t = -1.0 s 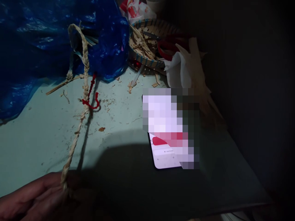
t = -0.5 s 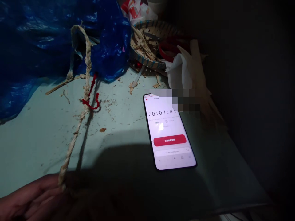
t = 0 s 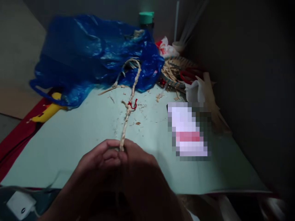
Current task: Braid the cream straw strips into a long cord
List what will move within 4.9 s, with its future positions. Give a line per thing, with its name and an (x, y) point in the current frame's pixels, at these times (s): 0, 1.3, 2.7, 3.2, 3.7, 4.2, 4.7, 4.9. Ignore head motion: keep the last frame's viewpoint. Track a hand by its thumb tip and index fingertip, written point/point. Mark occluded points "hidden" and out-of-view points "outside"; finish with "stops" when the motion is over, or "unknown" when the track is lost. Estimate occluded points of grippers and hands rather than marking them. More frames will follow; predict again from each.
braided cream straw cord: (130, 107) (110, 120) (109, 121) (107, 119) (108, 122) (108, 120) (109, 122) (113, 119)
left hand: (124, 156)/(122, 143) (112, 193)/(123, 184) (114, 166)/(118, 168) (109, 169)/(113, 165) (99, 168)/(100, 172) (114, 200)/(125, 199) (112, 164)/(120, 161) (114, 163)/(124, 158)

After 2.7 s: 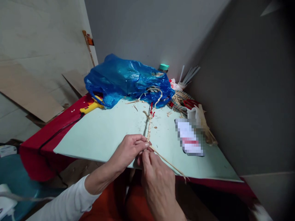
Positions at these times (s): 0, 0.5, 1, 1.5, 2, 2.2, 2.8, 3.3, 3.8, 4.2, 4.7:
left hand: (152, 144)/(151, 147) (149, 144)/(149, 144) (144, 142)/(142, 146) (153, 162)/(157, 166) (153, 140)/(153, 143) (152, 141)/(153, 144) (152, 143)/(148, 148) (153, 142)/(147, 149) (152, 141)/(146, 148) stops
right hand: (152, 160)/(143, 156) (147, 140)/(143, 144) (147, 141)/(150, 154) (151, 140)/(142, 145) (152, 143)/(146, 150) (150, 146)/(143, 141) (158, 154)/(151, 149) (203, 118)/(203, 121) (208, 115)/(210, 112) (209, 113)/(206, 115) (211, 112)/(207, 111)

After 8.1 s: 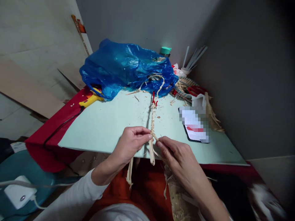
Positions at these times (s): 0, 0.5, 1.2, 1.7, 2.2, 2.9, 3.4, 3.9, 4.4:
left hand: (155, 135)/(154, 135) (155, 137)/(156, 136) (156, 138)/(157, 137) (150, 136)/(153, 135) (145, 138)/(146, 133) (148, 150)/(155, 149) (156, 136)/(154, 140) (153, 137)/(154, 146) (152, 139)/(155, 141)
right hand: (158, 143)/(162, 155) (158, 155)/(155, 161) (150, 159)/(146, 154) (148, 136)/(141, 134) (149, 136)/(143, 145) (152, 135)/(143, 138) (153, 136)/(144, 139) (161, 148)/(156, 148) (150, 159)/(145, 159)

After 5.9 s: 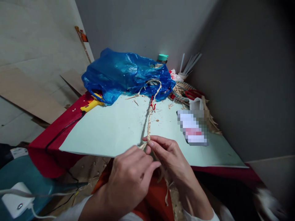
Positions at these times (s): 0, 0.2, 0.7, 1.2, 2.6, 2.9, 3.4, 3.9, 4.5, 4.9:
braided cream straw cord: (150, 111) (151, 111) (151, 112) (152, 112) (150, 116) (152, 117) (154, 118) (154, 116) (152, 112) (157, 113)
left hand: (151, 157)/(153, 160) (145, 138)/(148, 137) (151, 143)/(152, 142) (151, 144)/(152, 146) (145, 160)/(148, 165) (146, 160)/(148, 162) (156, 149)/(156, 151) (154, 152)/(154, 153) (151, 147)/(147, 148) (148, 140)/(145, 144)
right hand: (150, 140)/(144, 145) (151, 140)/(145, 149) (151, 145)/(147, 148) (154, 153)/(149, 155) (144, 145)/(139, 150) (147, 148)/(145, 157) (150, 150)/(142, 152) (152, 165)/(147, 157) (145, 149)/(141, 146) (160, 120)/(157, 124)

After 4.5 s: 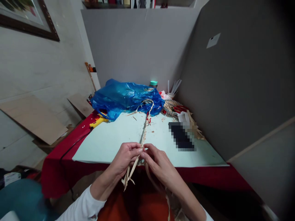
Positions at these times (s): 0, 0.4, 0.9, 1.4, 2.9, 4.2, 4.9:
braided cream straw cord: (147, 123) (150, 124) (151, 122) (150, 118) (147, 120) (147, 125) (146, 116)
red string: (148, 119) (148, 119) (155, 115) (156, 115) (148, 113) (149, 116) (149, 112)
left hand: (147, 148)/(144, 151) (145, 146)/(143, 149) (132, 129)/(133, 133) (136, 118)/(137, 119) (150, 117)/(148, 117) (149, 119)/(150, 118) (149, 114)/(148, 117)
right hand: (142, 151)/(140, 150) (154, 130)/(152, 134) (157, 120)/(154, 120) (157, 121)/(153, 122) (150, 116)/(150, 115) (157, 117)/(156, 121) (149, 113)/(146, 114)

